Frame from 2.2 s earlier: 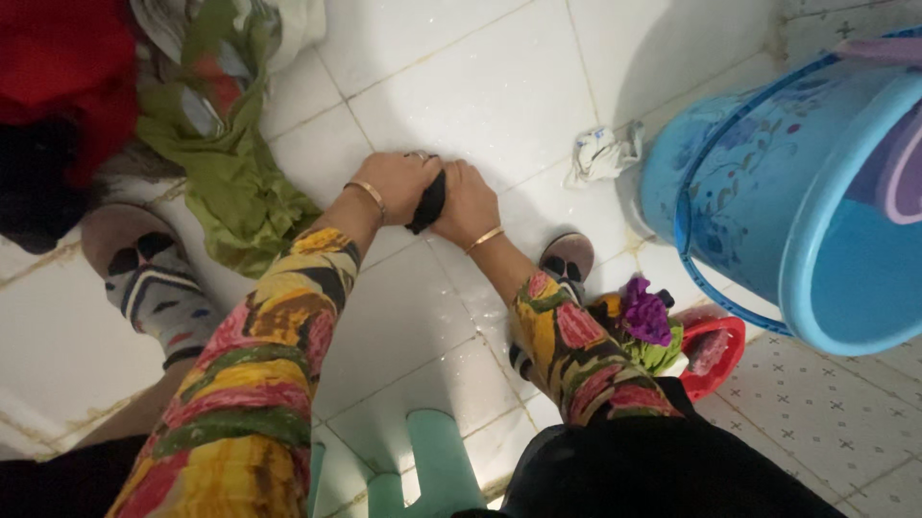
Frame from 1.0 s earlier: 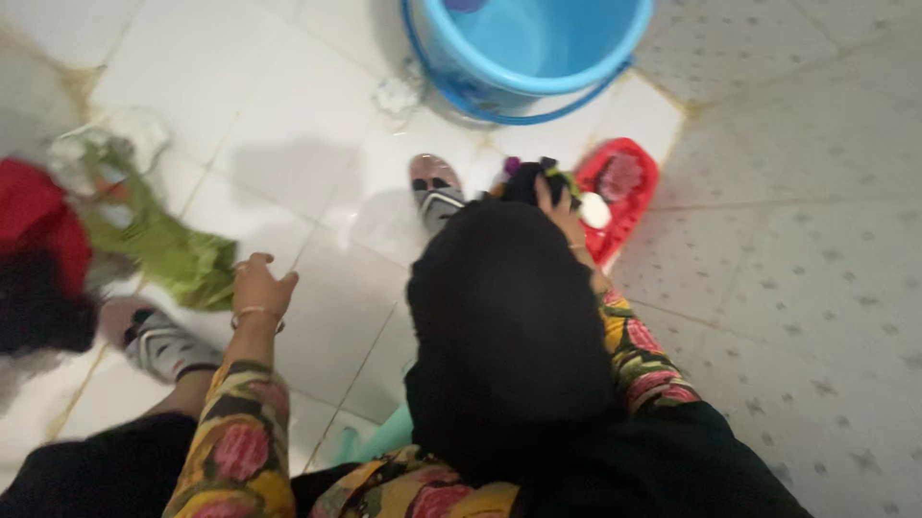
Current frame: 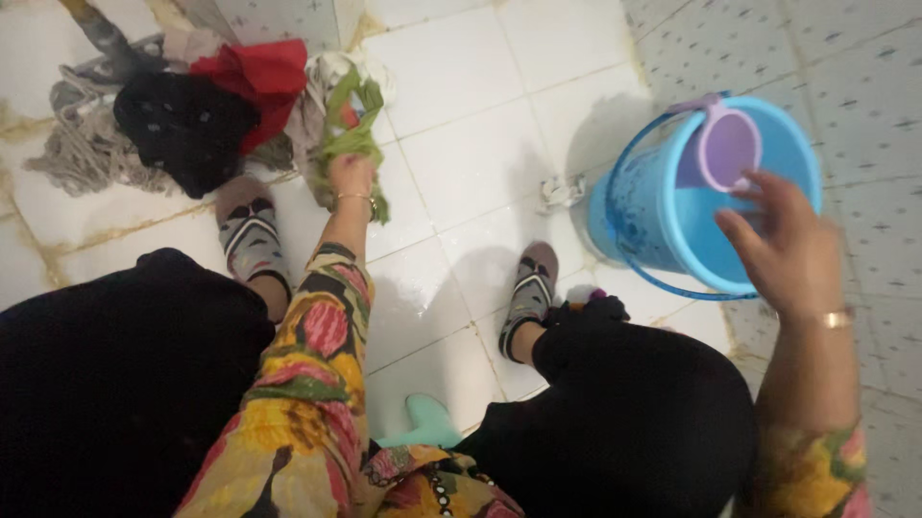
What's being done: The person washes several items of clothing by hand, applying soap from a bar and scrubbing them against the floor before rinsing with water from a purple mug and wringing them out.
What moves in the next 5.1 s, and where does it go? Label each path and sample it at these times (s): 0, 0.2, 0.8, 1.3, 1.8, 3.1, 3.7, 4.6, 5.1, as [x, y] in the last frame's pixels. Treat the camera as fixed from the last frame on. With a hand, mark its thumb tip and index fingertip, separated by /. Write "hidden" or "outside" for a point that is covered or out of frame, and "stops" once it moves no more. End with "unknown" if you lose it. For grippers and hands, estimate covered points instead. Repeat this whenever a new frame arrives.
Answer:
green printed T-shirt: [350, 137] [443, 147] [492, 168] [537, 196] [473, 173] [501, 163] [508, 164] [495, 146] [499, 191]
left hand: [364, 157]/[362, 154] [424, 115]/[426, 108] [480, 95]/[484, 84] [532, 133]/[531, 143] [503, 124]/[501, 117] [491, 158]/[476, 131] [496, 168]/[510, 133] [481, 169]/[476, 132] [426, 158]/[450, 151]
right hand: [716, 221]/[745, 180] [620, 154]/[633, 103] [537, 173]/[544, 154] [557, 147]/[547, 134] [506, 184]/[520, 158] [555, 147]/[554, 127] [567, 140]/[550, 124] [614, 99]/[599, 106] [635, 127]/[651, 110]

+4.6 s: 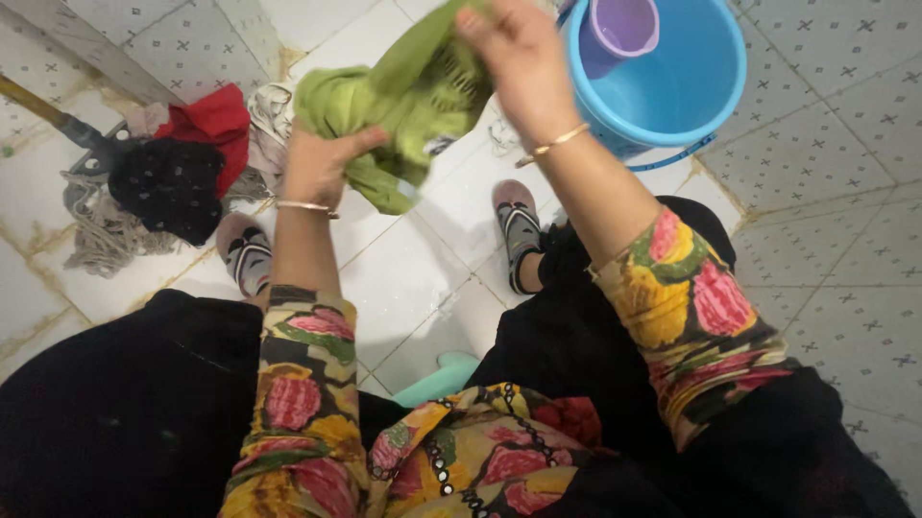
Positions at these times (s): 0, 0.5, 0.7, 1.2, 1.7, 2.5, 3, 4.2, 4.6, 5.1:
green printed T-shirt: [401, 112] [431, 154] [408, 147] [433, 141] [433, 168] [370, 133] [369, 125] [477, 134] [466, 150] [426, 120]
left hand: [383, 141]/[364, 106] [339, 149]/[364, 134] [374, 135]/[380, 119] [381, 132]/[378, 125] [386, 160]/[400, 117] [364, 118]/[351, 86] [334, 100]/[363, 80] [403, 175]/[390, 106] [385, 176]/[375, 163] [314, 114]/[310, 108]
right hand: [465, 18]/[458, 31] [509, 38]/[521, 12] [463, 165]/[452, 73] [430, 120]/[443, 116] [445, 149]/[426, 123] [427, 120]/[437, 112] [408, 109]/[411, 140] [482, 76]/[485, 42] [539, 39]/[551, 6] [568, 71]/[572, 68]

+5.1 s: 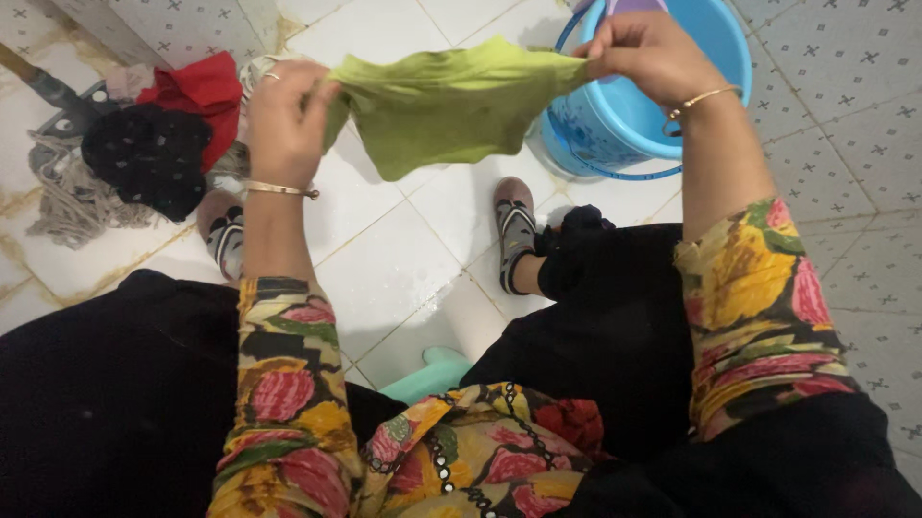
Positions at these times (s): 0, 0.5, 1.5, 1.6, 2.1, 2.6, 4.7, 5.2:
green printed T-shirt: [439, 104] [417, 114] [407, 124] [407, 124] [401, 121] [407, 121] [394, 115] [406, 125]
purple plastic mug: [631, 11] [631, 11] [636, 7] [636, 6] [611, 77] outside [401, 182] [401, 182]
soap bar in white wrapper: hidden [517, 127] [517, 127] [517, 127] [517, 127] [517, 127] [382, 98] [467, 114]
left hand: [331, 83]/[326, 76] [313, 59]/[308, 50] [387, 251]/[378, 212] [376, 259]/[372, 226] [388, 226]/[381, 187] [398, 203]/[386, 183] [400, 221]/[376, 182] [399, 220]/[376, 185]
right hand: [593, 65]/[596, 62] [540, 38]/[551, 24] [629, 85]/[643, 66] [635, 81]/[645, 79] [616, 108]/[624, 122] [683, 73]/[685, 67] [399, 105]/[393, 77] [465, 123]/[464, 112]

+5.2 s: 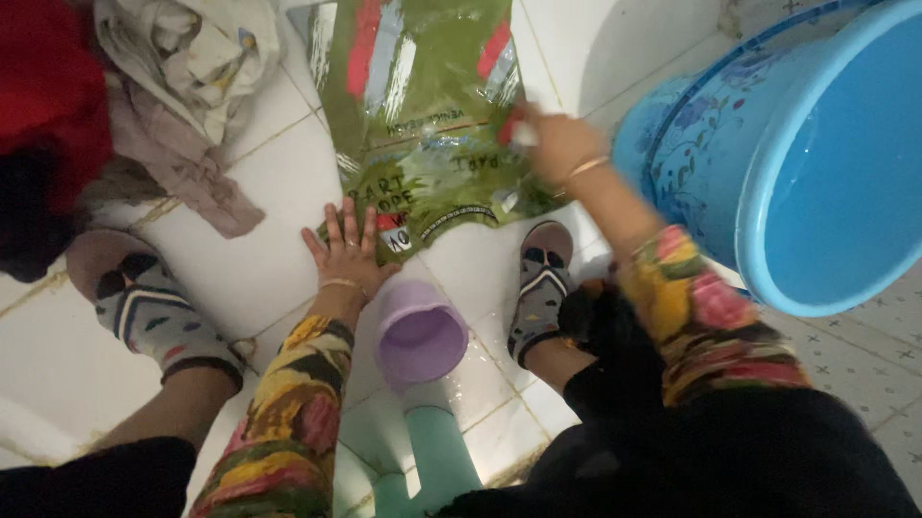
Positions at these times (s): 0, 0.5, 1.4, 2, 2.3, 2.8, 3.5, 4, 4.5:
green printed T-shirt: [425, 127] [418, 133] [417, 130] [424, 134] [416, 122] [432, 135] [423, 135] [431, 132] [432, 194]
soap bar in white wrapper: [521, 134] [463, 147] [349, 177] [444, 161] [383, 243] [376, 216] [458, 45] [541, 66] [613, 85]
left hand: [401, 266]/[371, 208] [394, 281]/[366, 230] [393, 285]/[363, 239] [395, 282]/[370, 233] [404, 280]/[375, 232] [406, 281]/[382, 235] [408, 276]/[384, 226] stops
right hand: [517, 150]/[516, 125] [443, 177]/[468, 147] [378, 176]/[373, 164] [455, 170]/[442, 150] [421, 229]/[401, 220] [410, 186]/[394, 181] [456, 89]/[451, 74] [571, 87]/[587, 50] [447, 208]/[456, 203]

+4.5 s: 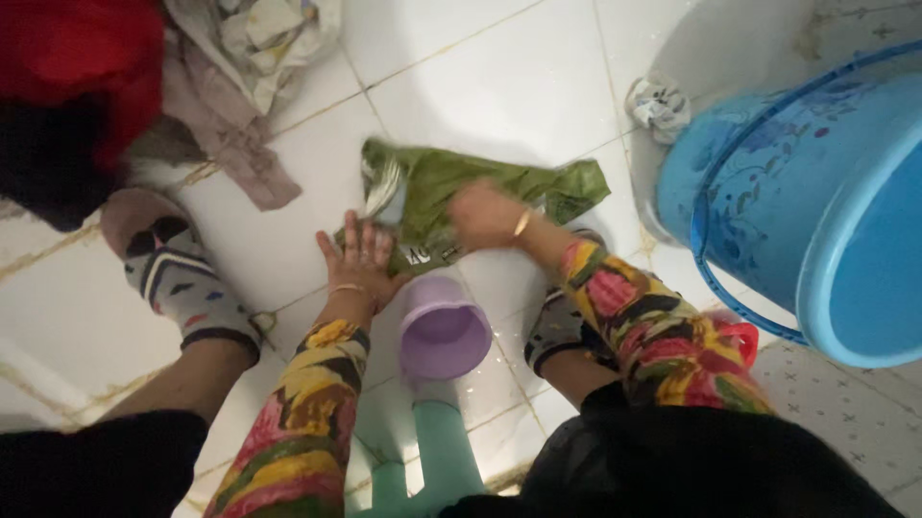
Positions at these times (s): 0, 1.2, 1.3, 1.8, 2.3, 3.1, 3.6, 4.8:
green printed T-shirt: [454, 199] [471, 161] [465, 174] [407, 257] [442, 345] [416, 427] [386, 402] [821, 455]
left hand: [415, 272]/[395, 221] [409, 250]/[394, 196] [408, 251]/[394, 197] [418, 225]/[360, 165] [425, 313]/[383, 245] [432, 378]/[413, 267] [417, 378]/[415, 336] [448, 285]/[430, 255]
right hand: [466, 214]/[476, 210] [436, 195]/[448, 196] [459, 187]/[468, 186] [436, 209]/[435, 231] [445, 331]/[504, 258] [436, 397]/[453, 349] [452, 403]/[455, 347] [821, 357]/[844, 334]

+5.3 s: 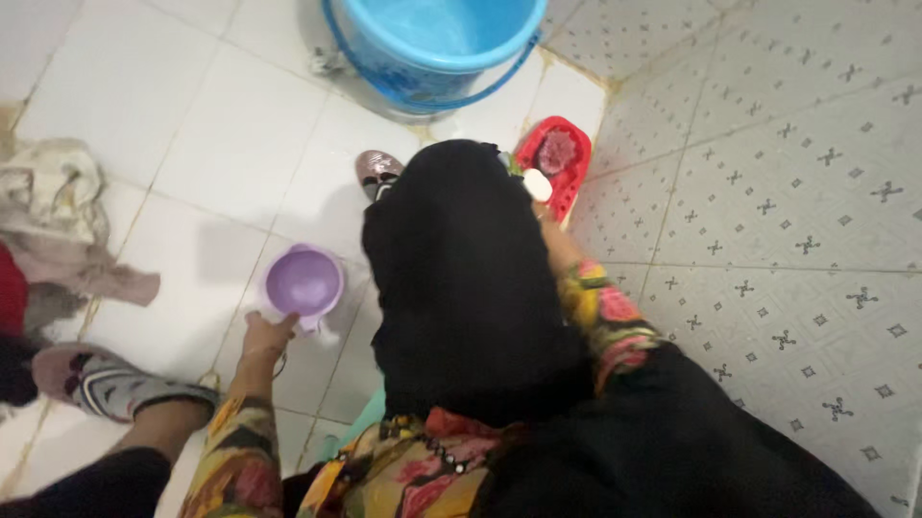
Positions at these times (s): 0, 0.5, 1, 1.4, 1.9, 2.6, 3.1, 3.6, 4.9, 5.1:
green printed T-shirt: [514, 168] [507, 155] [347, 233] stops
purple plastic mug: [304, 283] [311, 305] [261, 375] stops
red garment: [10, 292] [10, 292] [10, 292] [10, 292] outside [49, 225] [128, 204] [117, 240] [127, 211] [164, 170]
left hand: [296, 315]/[251, 312] [291, 326]/[269, 303] [266, 319]/[263, 313] [193, 300]/[156, 293] [25, 260]/outside outside [119, 221]/[62, 191] [34, 236]/[21, 222] [126, 242]/[81, 221] [166, 270]/[150, 272]
right hand: [511, 199]/[527, 176] [510, 173]/[530, 157] [414, 128]/[423, 114] [208, 397]/[145, 357] [234, 327]/[170, 285] [104, 180]/[102, 159] [46, 184]/outside [106, 181]/[111, 176] [42, 164]/[76, 169] [16, 20]/[36, 51]

